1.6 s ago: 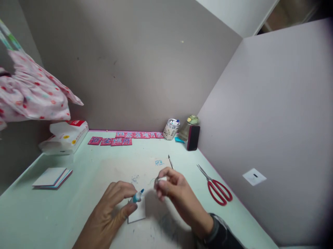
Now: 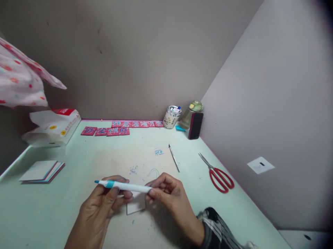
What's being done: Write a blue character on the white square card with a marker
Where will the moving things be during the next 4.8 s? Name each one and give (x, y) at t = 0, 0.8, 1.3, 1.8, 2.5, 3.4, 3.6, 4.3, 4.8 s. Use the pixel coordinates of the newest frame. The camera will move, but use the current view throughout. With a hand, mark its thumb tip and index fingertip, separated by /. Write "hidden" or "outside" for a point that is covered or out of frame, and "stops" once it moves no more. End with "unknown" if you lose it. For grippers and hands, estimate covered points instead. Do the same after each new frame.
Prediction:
white marker with blue tip: (125, 186) (165, 168) (168, 183) (170, 206) (166, 203) (166, 203) (165, 205) (168, 203) (172, 197)
white square card: (136, 203) (145, 200) stops
left hand: (120, 182)/(120, 180) (135, 207)/(137, 181) (133, 209)/(135, 193) stops
right hand: (149, 189)/(154, 189) (174, 166)/(176, 171) (163, 179)/(166, 183) (150, 197)/(151, 200) (146, 195)/(148, 198) (146, 195)/(149, 197) (146, 194)/(149, 198) (148, 198)/(153, 203) (151, 189)/(156, 194)

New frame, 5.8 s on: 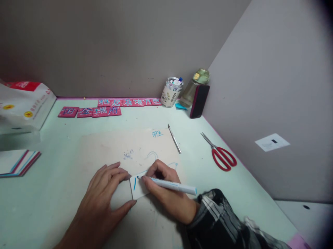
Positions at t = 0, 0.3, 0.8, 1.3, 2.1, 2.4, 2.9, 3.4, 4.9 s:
white marker with blue tip: (168, 185) (170, 188) (177, 188) (177, 179) (193, 132) (197, 102) (131, 111) (13, 97) (148, 163)
left hand: (132, 195)/(129, 179) (133, 195)/(129, 178) (132, 196)/(129, 178) (132, 196)/(129, 179) (128, 192)/(127, 177) (128, 191)/(127, 176) (123, 194)/(129, 180) (120, 193)/(124, 164) (130, 193)/(129, 177)
right hand: (145, 179)/(152, 182) (148, 179)/(155, 184) (153, 179)/(160, 184) (154, 174)/(161, 179) (178, 125)/(174, 124) (191, 103)/(188, 100) (121, 111)/(118, 108) outside/(0, 91) (138, 167)/(134, 155)

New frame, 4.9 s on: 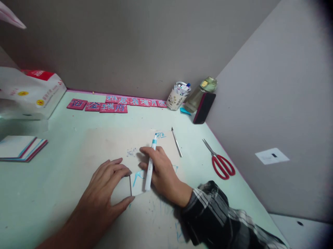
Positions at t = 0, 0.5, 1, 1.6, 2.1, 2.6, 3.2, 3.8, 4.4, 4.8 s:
white marker with blue tip: (151, 163) (169, 173) (180, 175) (163, 183) (161, 182) (161, 186) (164, 186) (163, 183) (170, 186) (166, 189)
white square card: (138, 183) (133, 178) (121, 195) (134, 184) stops
left hand: (130, 190)/(131, 175) (126, 188)/(126, 168) (124, 200)/(123, 177) (127, 191)/(126, 178) stops
right hand: (141, 166)/(138, 153) (155, 163)/(153, 158) (165, 166)/(152, 164) (144, 178)/(147, 182) (143, 177)/(145, 181) (142, 179)/(146, 184) (143, 180)/(149, 185) (145, 176)/(148, 181) (151, 176)/(155, 184) (146, 182)/(150, 187)

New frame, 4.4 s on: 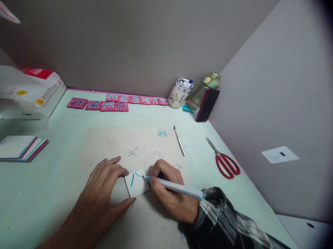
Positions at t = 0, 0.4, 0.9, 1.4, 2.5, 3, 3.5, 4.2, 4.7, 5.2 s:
white marker with blue tip: (173, 187) (170, 190) (167, 192) (171, 193) (173, 198) (168, 203) (179, 195) (174, 197) (175, 197) (170, 188)
right hand: (154, 176)/(158, 184) (148, 182)/(153, 188) (146, 184)/(151, 189) (147, 184)/(154, 190) (148, 187)/(156, 193) (144, 194)/(152, 199) (155, 183)/(162, 192) (150, 186)/(156, 193) (151, 184)/(158, 192) (148, 177)/(153, 183)

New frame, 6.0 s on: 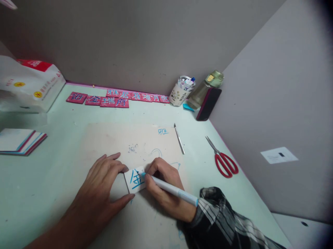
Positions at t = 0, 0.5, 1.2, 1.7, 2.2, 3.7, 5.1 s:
white marker with blue tip: (169, 187) (176, 187) (164, 187) (165, 196) (169, 192) (173, 193) (175, 196)
right hand: (147, 176)/(153, 181) (155, 173)/(160, 182) (143, 177)/(148, 182) (141, 185)/(148, 191) (145, 178)/(151, 186) (150, 177)/(155, 186) (152, 181)/(158, 190)

